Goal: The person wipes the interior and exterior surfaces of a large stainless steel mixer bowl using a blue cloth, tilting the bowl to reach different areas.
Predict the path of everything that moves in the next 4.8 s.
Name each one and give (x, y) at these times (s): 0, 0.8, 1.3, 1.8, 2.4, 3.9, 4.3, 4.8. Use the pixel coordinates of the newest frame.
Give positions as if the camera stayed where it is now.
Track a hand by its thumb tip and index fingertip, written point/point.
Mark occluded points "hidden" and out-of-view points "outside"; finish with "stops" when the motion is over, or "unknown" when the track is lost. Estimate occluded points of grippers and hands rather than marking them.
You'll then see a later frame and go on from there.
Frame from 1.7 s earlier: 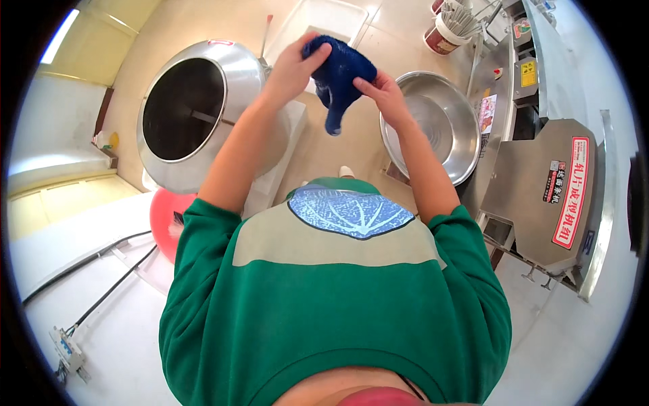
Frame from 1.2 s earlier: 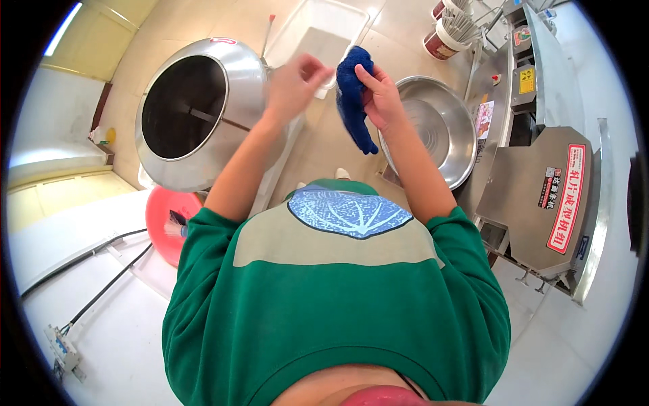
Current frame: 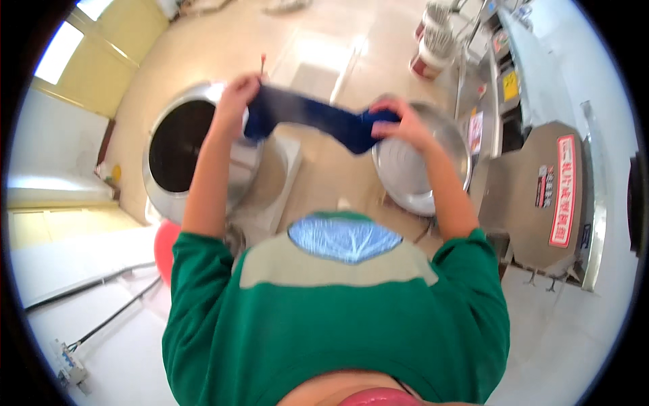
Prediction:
blue cloth: (316, 116) (314, 118) (314, 135) (290, 98) (220, 94) (184, 213) (245, 182) (244, 252)
left hand: (258, 80)/(264, 75) (281, 96)/(303, 98) (304, 121)/(297, 107) (191, 170)/(194, 171) (196, 172)/(201, 179) (240, 240)/(237, 243) (270, 283)/(273, 282) (240, 260)/(245, 240)
right hand: (376, 131)/(374, 114) (331, 101)/(332, 95) (345, 125)/(315, 120) (279, 109)/(283, 102) (225, 95)/(219, 88) (211, 228)/(204, 228) (272, 185)/(265, 190) (269, 248)/(254, 262)

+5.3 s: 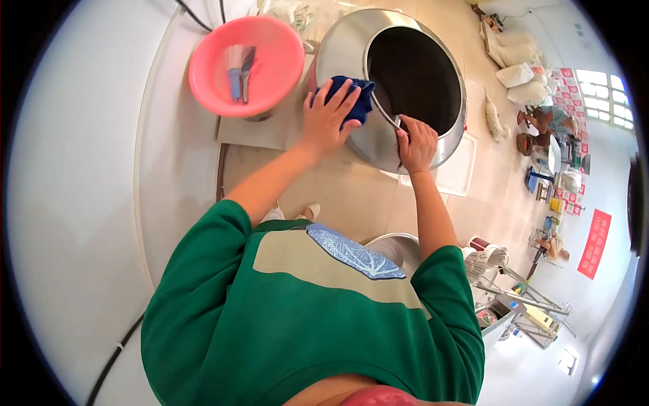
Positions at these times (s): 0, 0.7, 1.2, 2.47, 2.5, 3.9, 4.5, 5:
blue cloth: (350, 97) (375, 13) (356, 19) (348, 22) (348, 23) (350, 16) (397, 20) (364, 32)
left hand: (361, 121)/(361, 90) (377, 16)/(374, 8) (366, 31)/(354, 13) (360, 27)/(355, 29) (360, 27)/(354, 28) (355, 24)/(351, 19) (397, 19)/(402, 15) (349, 34)/(364, 30)

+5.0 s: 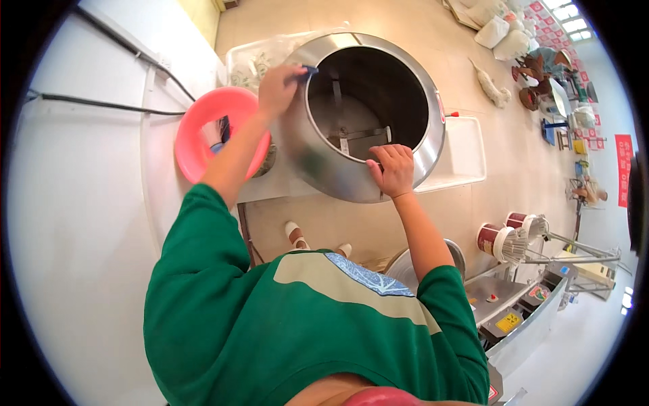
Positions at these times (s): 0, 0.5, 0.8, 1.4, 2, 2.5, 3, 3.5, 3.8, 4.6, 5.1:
blue cloth: (304, 73) (354, 228) (357, 243) (391, 264) (421, 269) (429, 303) (457, 273) (485, 221) (503, 203) (514, 216) (513, 199)
left hand: (292, 81)/(303, 71) (348, 228)/(356, 224) (356, 237)/(359, 234) (378, 263)/(380, 254) (413, 282)/(419, 272) (379, 214)/(384, 212) (403, 120)/(407, 123) (393, 102)/(377, 89) (389, 101)/(379, 99) (383, 98)/(373, 103) (386, 101)/(375, 105)
right hand: (368, 161)/(375, 151) (382, 153)/(382, 140) (390, 237)/(386, 228) (407, 261)/(400, 253) (422, 272)/(414, 262) (431, 302)/(431, 295) (460, 272)/(459, 267) (488, 218)/(486, 215) (505, 202)/(503, 199) (515, 214)/(511, 212) (514, 198)/(510, 197)

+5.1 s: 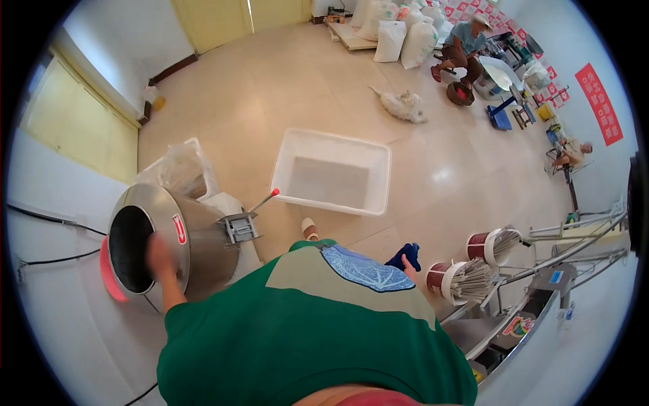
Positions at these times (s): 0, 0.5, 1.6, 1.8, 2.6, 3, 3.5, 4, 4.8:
blue cloth: (406, 256) (413, 237) (390, 185) (383, 191) (375, 255) (339, 281) (315, 307) (306, 319) (180, 250)
left hand: (159, 236)/(159, 239) (156, 236)/(159, 247) (157, 235)/(161, 244) (159, 234)/(161, 241) (160, 226)/(155, 230) (141, 269)/(129, 257) (138, 272)/(140, 266) (136, 270)/(141, 267) (135, 259)/(138, 253)
right hand: (404, 255)/(401, 254) (404, 239)/(405, 245) (382, 191)/(386, 196) (377, 200)/(379, 199) (373, 263)/(376, 253) (336, 284)/(340, 277) (315, 300)/(317, 298) (304, 320)/(310, 312) (190, 265)/(180, 250)

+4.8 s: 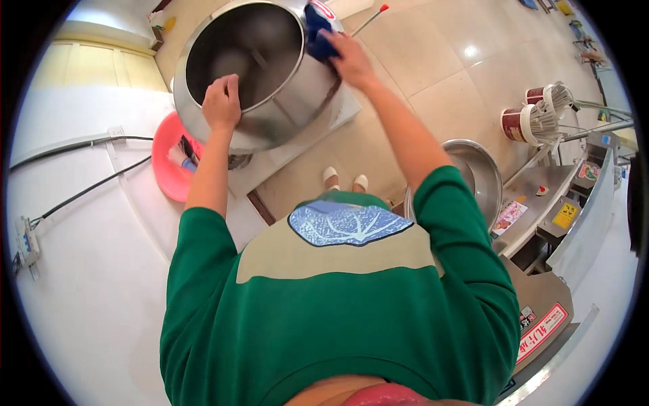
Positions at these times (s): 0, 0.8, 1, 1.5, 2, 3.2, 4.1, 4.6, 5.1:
blue cloth: (319, 36) (299, 124) (305, 107) (319, 39) (328, 25) (297, 15) (295, 30) (326, 149) (376, 157)
left hand: (237, 78)/(236, 78) (233, 83)/(233, 86) (232, 85)/(233, 89) (234, 84)/(235, 89) (234, 85)/(235, 91) (233, 82)/(237, 87) (230, 88)/(234, 92) (227, 82)/(234, 87) (264, 76)/(267, 65)
right hand: (333, 56)/(323, 33) (322, 128)/(302, 124) (329, 114)/(310, 107) (341, 60)/(326, 38) (331, 42)/(337, 21) (292, 25)/(290, 5) (302, 52)/(297, 26) (342, 161)/(328, 148) (379, 154)/(379, 150)

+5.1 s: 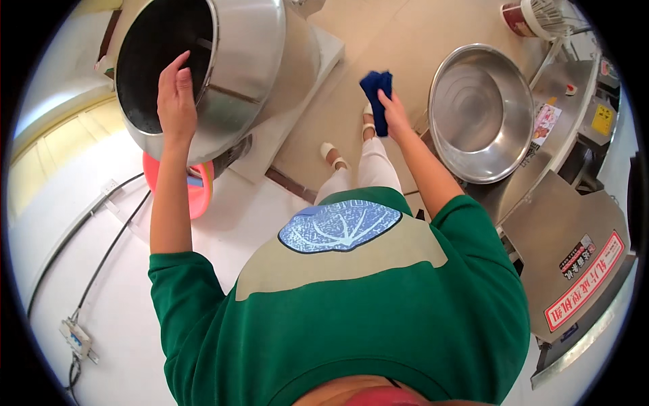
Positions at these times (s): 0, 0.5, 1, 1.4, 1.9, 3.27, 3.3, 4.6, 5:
blue cloth: (377, 94) (286, 7) (316, 33) (313, 27) (328, 37) (325, 33) (326, 36) (344, 40) (333, 66)
left hand: (185, 69)/(188, 54) (222, 71)/(208, 61) (216, 85)/(202, 91) (203, 104)/(184, 101) (184, 121)/(166, 125) (176, 131)/(154, 131) (176, 131)/(153, 131) (177, 105)/(155, 102) (174, 109)/(141, 112)
right hand: (379, 90)/(378, 85) (298, 30)/(289, 8) (319, 35)/(313, 32) (316, 33)/(313, 28) (325, 43)/(322, 38) (322, 38)/(320, 37) (323, 39)/(321, 39) (332, 37)/(332, 34) (326, 72)/(325, 71)

